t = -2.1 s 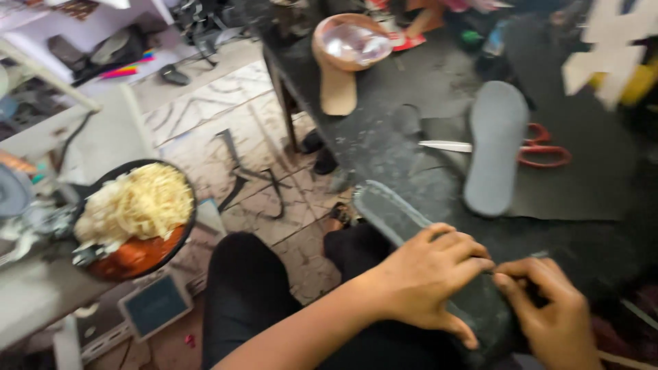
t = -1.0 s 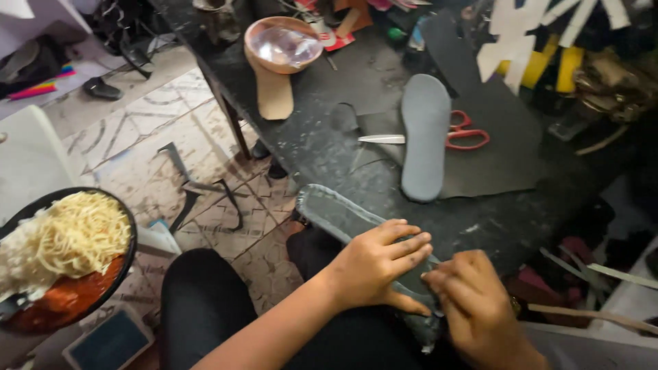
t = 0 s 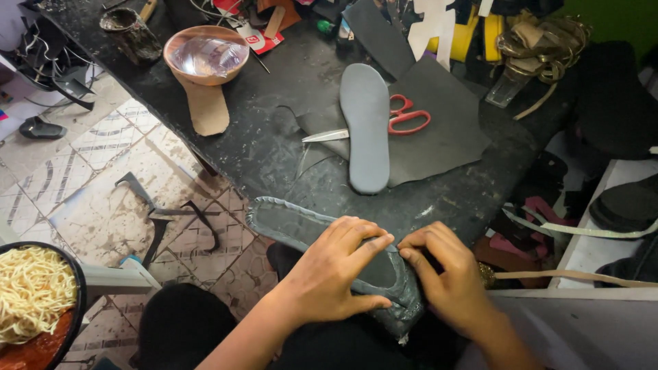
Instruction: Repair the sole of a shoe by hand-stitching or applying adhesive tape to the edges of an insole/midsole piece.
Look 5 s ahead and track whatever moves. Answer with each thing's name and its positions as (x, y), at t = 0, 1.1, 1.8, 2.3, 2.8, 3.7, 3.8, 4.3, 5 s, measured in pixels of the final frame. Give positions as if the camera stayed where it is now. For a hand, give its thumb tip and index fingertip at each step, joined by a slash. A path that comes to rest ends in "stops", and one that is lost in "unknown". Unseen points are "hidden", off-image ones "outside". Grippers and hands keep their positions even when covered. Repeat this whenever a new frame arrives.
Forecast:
left hand: (385, 305)/(390, 239) (390, 296)/(387, 237) (391, 303)/(390, 254) (405, 310)/(397, 231) (402, 301)/(395, 229) (404, 303)/(399, 238) (405, 301)/(396, 238) stops
right hand: (405, 252)/(407, 247) (409, 276)/(395, 250) (422, 268)/(419, 256) (416, 276)/(411, 255) (415, 272)/(411, 252) (414, 265)/(413, 251) (412, 269)/(412, 250) (414, 265)/(411, 255) (410, 266)/(414, 256)

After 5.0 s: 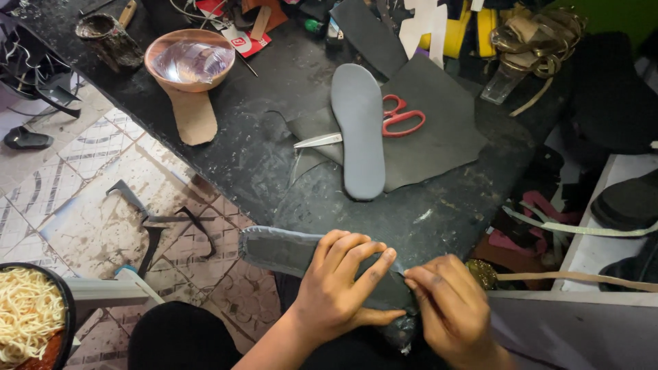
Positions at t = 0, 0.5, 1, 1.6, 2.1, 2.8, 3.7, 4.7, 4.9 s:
grey insole with folded edging: (325, 265) (320, 261) (323, 263) (328, 264) (345, 275) (341, 305) (346, 334) (340, 345) (345, 354)
left hand: (401, 313)/(390, 251) (401, 311)/(390, 248) (401, 308)/(391, 248) (408, 302)/(391, 243) (394, 282)/(393, 240) (391, 295)/(393, 268) (390, 326)/(383, 295) outside/(373, 341) outside/(370, 346)
right hand: (408, 280)/(411, 271) (413, 291)/(401, 272) (413, 286)/(415, 260) (437, 272)/(432, 251) (421, 281)/(413, 252) (422, 305)/(415, 285) (418, 306)/(406, 293) (422, 343)/(409, 321) (418, 351)/(404, 326)

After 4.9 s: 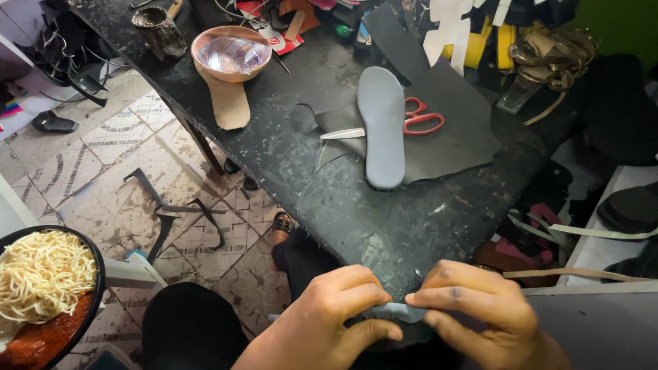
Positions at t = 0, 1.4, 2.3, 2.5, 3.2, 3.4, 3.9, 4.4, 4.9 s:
grey insole with folded edging: (360, 319) (371, 338) (360, 338) (357, 318) (355, 316) (347, 315) (323, 286) (322, 224) (309, 248)
left hand: (398, 342)/(383, 313) (394, 323)/(369, 316) (381, 321)/(372, 308) (368, 297)/(357, 287) (380, 309)/(365, 288) (379, 314)/(365, 293) (357, 315)/(361, 297) (325, 276)/(316, 287) (314, 289)/(315, 285)
right hand: (426, 321)/(415, 297) (401, 302)/(406, 301) (406, 331)/(393, 302) (383, 357)/(392, 341) (383, 293)/(388, 287) (377, 305)/(380, 292) (394, 304)/(388, 284) (384, 293)/(387, 287) (386, 287)/(392, 282)

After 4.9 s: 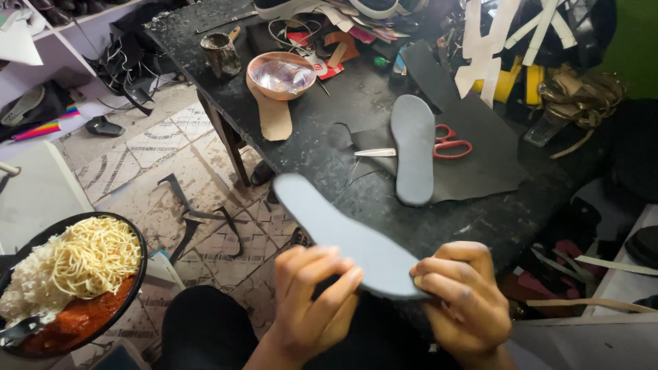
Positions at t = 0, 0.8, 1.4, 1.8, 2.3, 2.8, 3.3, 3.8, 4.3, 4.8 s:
grey insole with folded edging: (350, 242) (367, 314) (347, 327) (345, 333) (338, 345) (360, 344) (363, 335) (362, 338) (357, 345) (347, 339)
left hand: (351, 278)/(357, 270) (367, 288)/(377, 254) (372, 308)/(366, 278) (368, 311)/(359, 284) (365, 316)/(350, 306) (386, 337)/(376, 308) (384, 316)/(374, 291) (381, 332)/(368, 297) (381, 343)/(370, 313) (373, 333)/(362, 303)
right hand: (415, 285)/(422, 278) (406, 275)/(399, 263) (380, 286)/(386, 284) (384, 299)/(375, 294) (382, 317)/(373, 299) (398, 307)/(401, 306) (400, 310)/(396, 299) (387, 314)/(394, 303) (391, 339)/(393, 320) (388, 344)/(385, 325)

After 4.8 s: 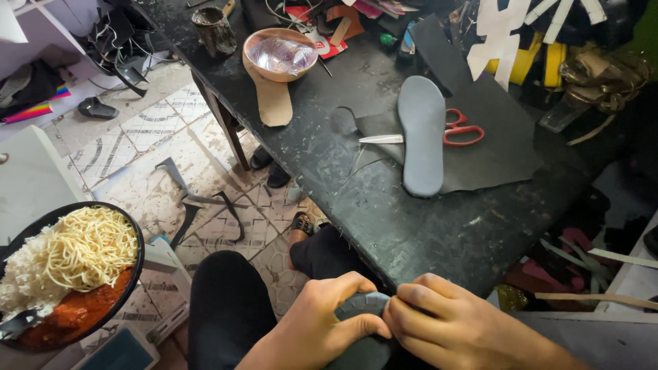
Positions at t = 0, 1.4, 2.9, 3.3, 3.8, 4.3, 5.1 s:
grey insole with folded edging: (360, 337) (361, 322) (359, 336) (360, 333) (367, 326) (365, 325) (351, 309)
left hand: (387, 331)/(374, 299) (393, 314)/(363, 279) (387, 333)/(369, 291) (391, 332)/(372, 287) (394, 319)/(367, 282) (391, 318)/(366, 289) (376, 286)/(353, 271)
right hand: (404, 343)/(401, 323) (406, 296)/(394, 266) (407, 325)/(398, 300) (398, 300)/(407, 294) (411, 296)/(402, 283) (397, 301)/(404, 285) (447, 290)/(446, 271)

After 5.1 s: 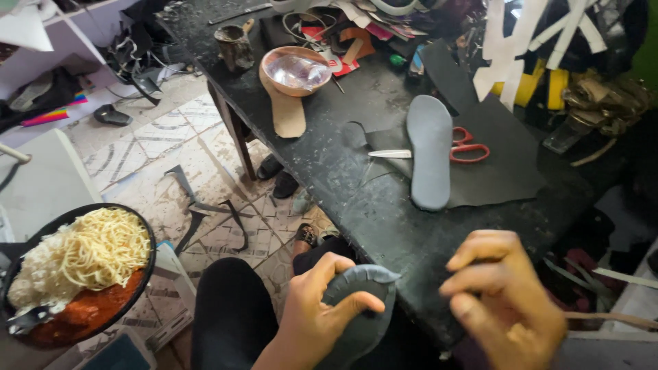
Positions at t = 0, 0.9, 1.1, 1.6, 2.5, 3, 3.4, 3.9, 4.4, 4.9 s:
grey insole with folded edging: (358, 319) (367, 321) (367, 323) (366, 329) (371, 334) (378, 334) (384, 329) (378, 324) stops
left hand: (382, 297)/(360, 281) (356, 274)/(356, 265) (366, 275)/(357, 253) (368, 275)/(362, 263) (372, 267)/(364, 265) (378, 269)/(370, 265) (380, 272)/(371, 268) (378, 271)/(370, 260) (381, 279)/(380, 265) (379, 278)/(376, 267)
right hand: (452, 302)/(451, 283) (382, 276)/(389, 253) (378, 276)/(385, 253) (371, 282)/(379, 257) (388, 266)/(394, 266) (388, 277)/(394, 268) (405, 277)/(397, 276) (382, 280)/(396, 264) (405, 276)/(404, 270) (398, 282)/(400, 270)

